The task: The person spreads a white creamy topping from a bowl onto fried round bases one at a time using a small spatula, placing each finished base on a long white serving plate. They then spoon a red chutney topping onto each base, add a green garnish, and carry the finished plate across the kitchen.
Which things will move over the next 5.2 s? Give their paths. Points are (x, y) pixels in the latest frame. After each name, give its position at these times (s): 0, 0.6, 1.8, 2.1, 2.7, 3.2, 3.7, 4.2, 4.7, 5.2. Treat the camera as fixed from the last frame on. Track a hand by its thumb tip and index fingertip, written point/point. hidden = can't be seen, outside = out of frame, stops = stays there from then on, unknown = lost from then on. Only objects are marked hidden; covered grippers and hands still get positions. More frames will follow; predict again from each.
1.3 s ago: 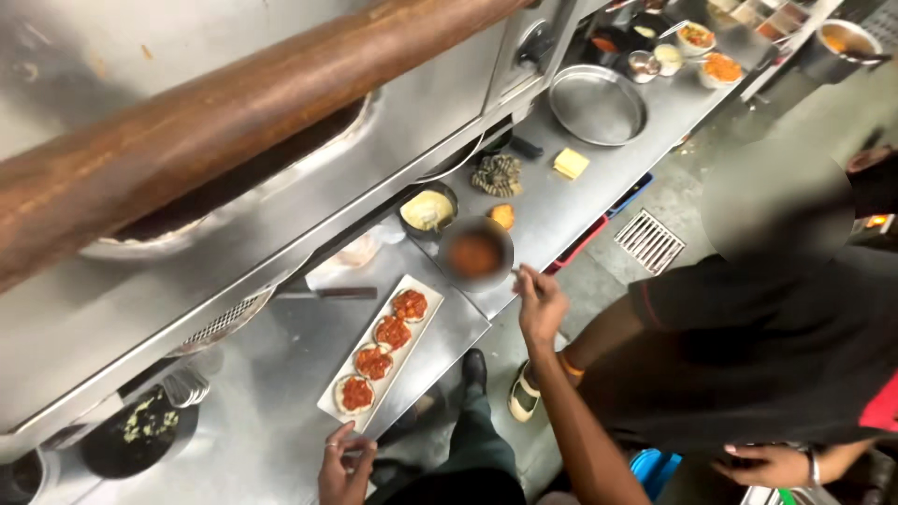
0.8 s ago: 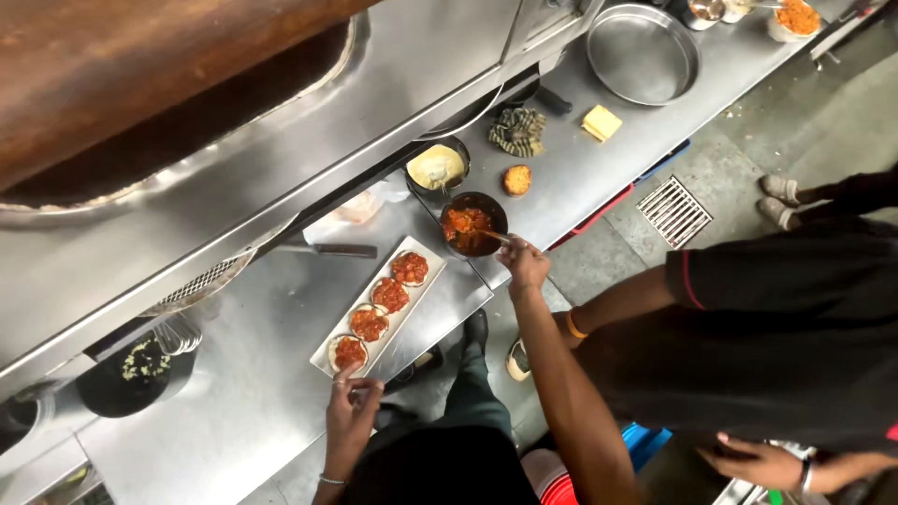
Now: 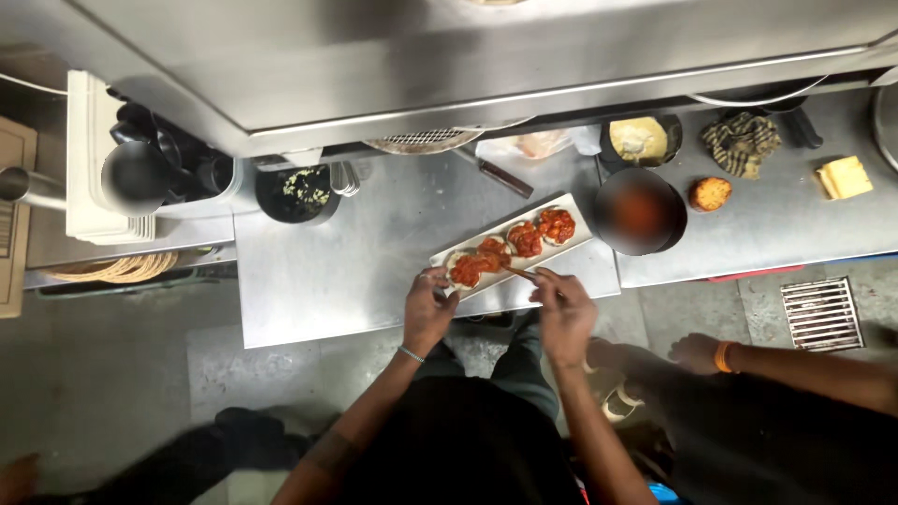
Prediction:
small metal spoon: (518, 271) (507, 273) (646, 261) (644, 258) (639, 251) stops
pinch of green garnish: hidden hidden hidden hidden hidden hidden hidden (795, 130) (569, 219) (530, 230)
left hand: (459, 289)/(445, 273) (457, 298)/(450, 273) (445, 320)/(424, 289) (497, 324)/(498, 303) (736, 320)/(748, 295) (804, 96)/(820, 79) (815, 81)/(811, 83) (798, 126)/(782, 135) (567, 210)/(564, 209) (525, 228)/(526, 222)
right hand: (542, 279)/(539, 272) (518, 285)/(515, 272) (674, 272)/(672, 264) (646, 295)/(639, 284) (645, 381)/(625, 382) (685, 400)/(688, 395) (663, 394)/(663, 391) (670, 395)/(668, 387) (533, 422)/(527, 415) (494, 431)/(487, 426)

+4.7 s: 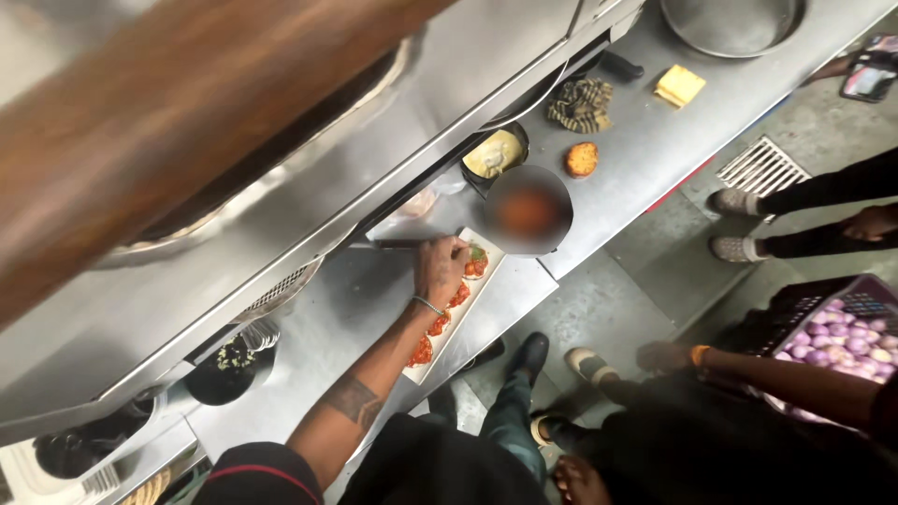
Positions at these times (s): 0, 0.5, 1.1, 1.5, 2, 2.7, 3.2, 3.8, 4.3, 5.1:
long white serving plate with topped bases: (448, 309) (448, 309) (448, 309) (448, 309) (448, 309) (448, 309) (444, 301) (447, 301) (447, 310) (440, 401)
pinch of green garnish: (474, 254) (440, 288) (413, 316) (411, 321) (409, 345) hidden hidden hidden hidden hidden
left hand: (467, 248)/(465, 248) (435, 289)/(433, 284) (410, 312)/(407, 307) (408, 322)/(406, 318) (405, 347)/(402, 342) (398, 379)/(386, 358) (402, 379)/(366, 339) (428, 385)/(368, 328) (413, 382)/(380, 326) (376, 450)/(396, 395)
right hand: (555, 441)/(548, 436) (522, 473)/(516, 470) (520, 475)/(517, 475) (521, 472)/(515, 468) (526, 468)/(526, 461) (468, 261)/(471, 259) (473, 263)/(474, 266) (431, 309)/(428, 303) (482, 287)/(484, 284) (529, 472)/(537, 452)

